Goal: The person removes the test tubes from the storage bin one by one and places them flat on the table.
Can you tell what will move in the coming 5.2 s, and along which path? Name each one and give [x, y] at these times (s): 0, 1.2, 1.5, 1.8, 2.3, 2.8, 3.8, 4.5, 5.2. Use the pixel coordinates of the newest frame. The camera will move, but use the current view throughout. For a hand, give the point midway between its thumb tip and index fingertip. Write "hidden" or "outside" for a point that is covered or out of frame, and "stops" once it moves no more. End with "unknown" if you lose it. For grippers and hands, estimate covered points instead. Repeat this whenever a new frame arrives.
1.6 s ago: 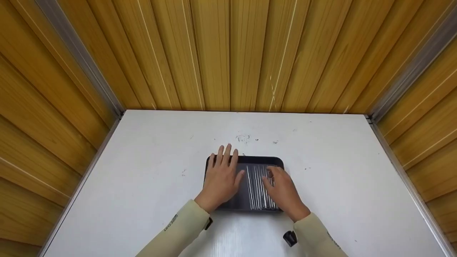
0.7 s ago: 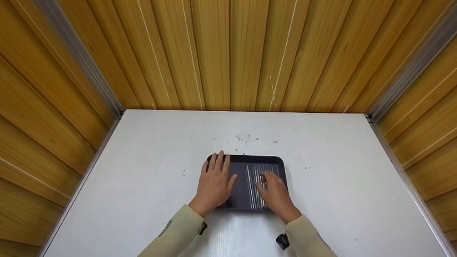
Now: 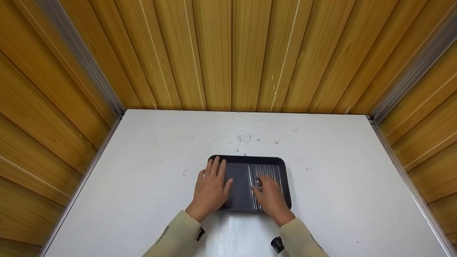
clear glass test tube: [253, 188] [252, 187] [251, 186] [248, 186] [248, 187] [249, 184] [261, 173] [281, 170] [289, 174]
left hand: [232, 172] [222, 178] [218, 178] [213, 178] [211, 181] [210, 180] [208, 178] stops
right hand: [257, 185] [253, 188] [253, 188] [252, 189] [251, 190] [253, 186] [265, 176] [286, 173] [294, 177]

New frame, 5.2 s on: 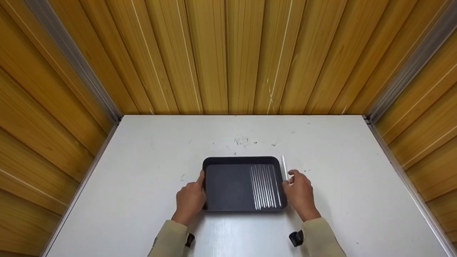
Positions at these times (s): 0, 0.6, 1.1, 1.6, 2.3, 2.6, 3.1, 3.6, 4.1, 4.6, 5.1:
clear glass test tube: [286, 176] [288, 179] [287, 181] [286, 184] stops
right hand: [291, 179] [294, 182] [292, 184] [291, 185] [290, 186] [290, 185] [293, 183] [288, 178] [275, 178] [268, 184] [265, 186]

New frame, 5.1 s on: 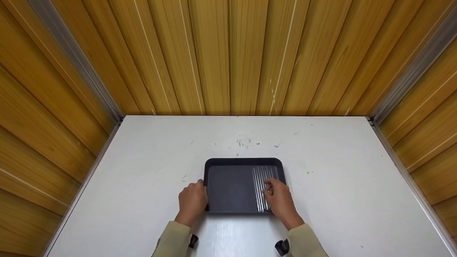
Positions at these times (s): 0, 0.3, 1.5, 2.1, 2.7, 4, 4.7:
clear glass test tube: [258, 189] [258, 189] [255, 189] [251, 189] [251, 188] [260, 181] [270, 178]
right hand: [268, 188] [266, 190] [257, 190] [254, 193] [254, 192] [265, 184] [274, 181]

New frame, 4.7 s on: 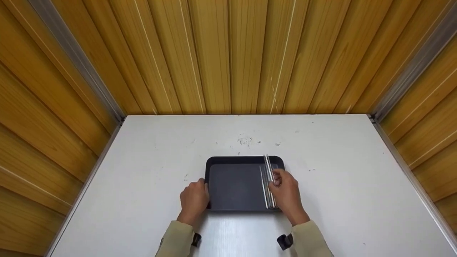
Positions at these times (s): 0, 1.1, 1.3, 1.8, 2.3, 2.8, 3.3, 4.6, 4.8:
clear glass test tube: [271, 176] [288, 177] [292, 178] [295, 181] [296, 184] stops
right hand: [275, 179] [293, 180] [296, 180] [299, 183] stops

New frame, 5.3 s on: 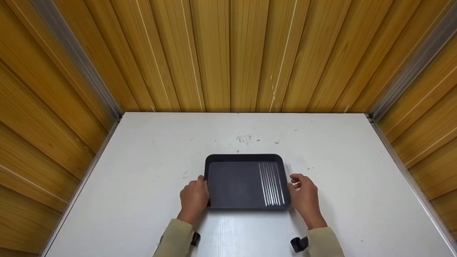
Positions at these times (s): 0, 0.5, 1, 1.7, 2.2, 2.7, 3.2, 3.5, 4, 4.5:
right hand: [294, 182] [288, 182] [284, 183] [276, 183] [271, 185] [268, 186] [266, 187] [264, 188] stops

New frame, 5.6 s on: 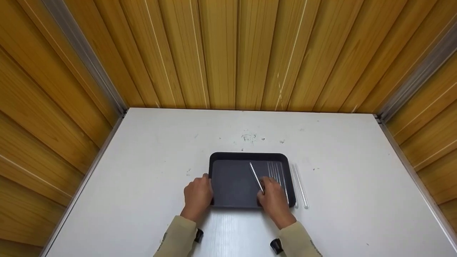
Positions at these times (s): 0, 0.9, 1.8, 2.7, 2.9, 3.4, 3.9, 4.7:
clear glass test tube: [259, 183] [270, 180] [279, 178] [286, 178] [289, 178] [295, 178] [297, 179] [298, 183]
right hand: [264, 188] [276, 186] [284, 184] [292, 185] [295, 184] [301, 185] [302, 185] [304, 189]

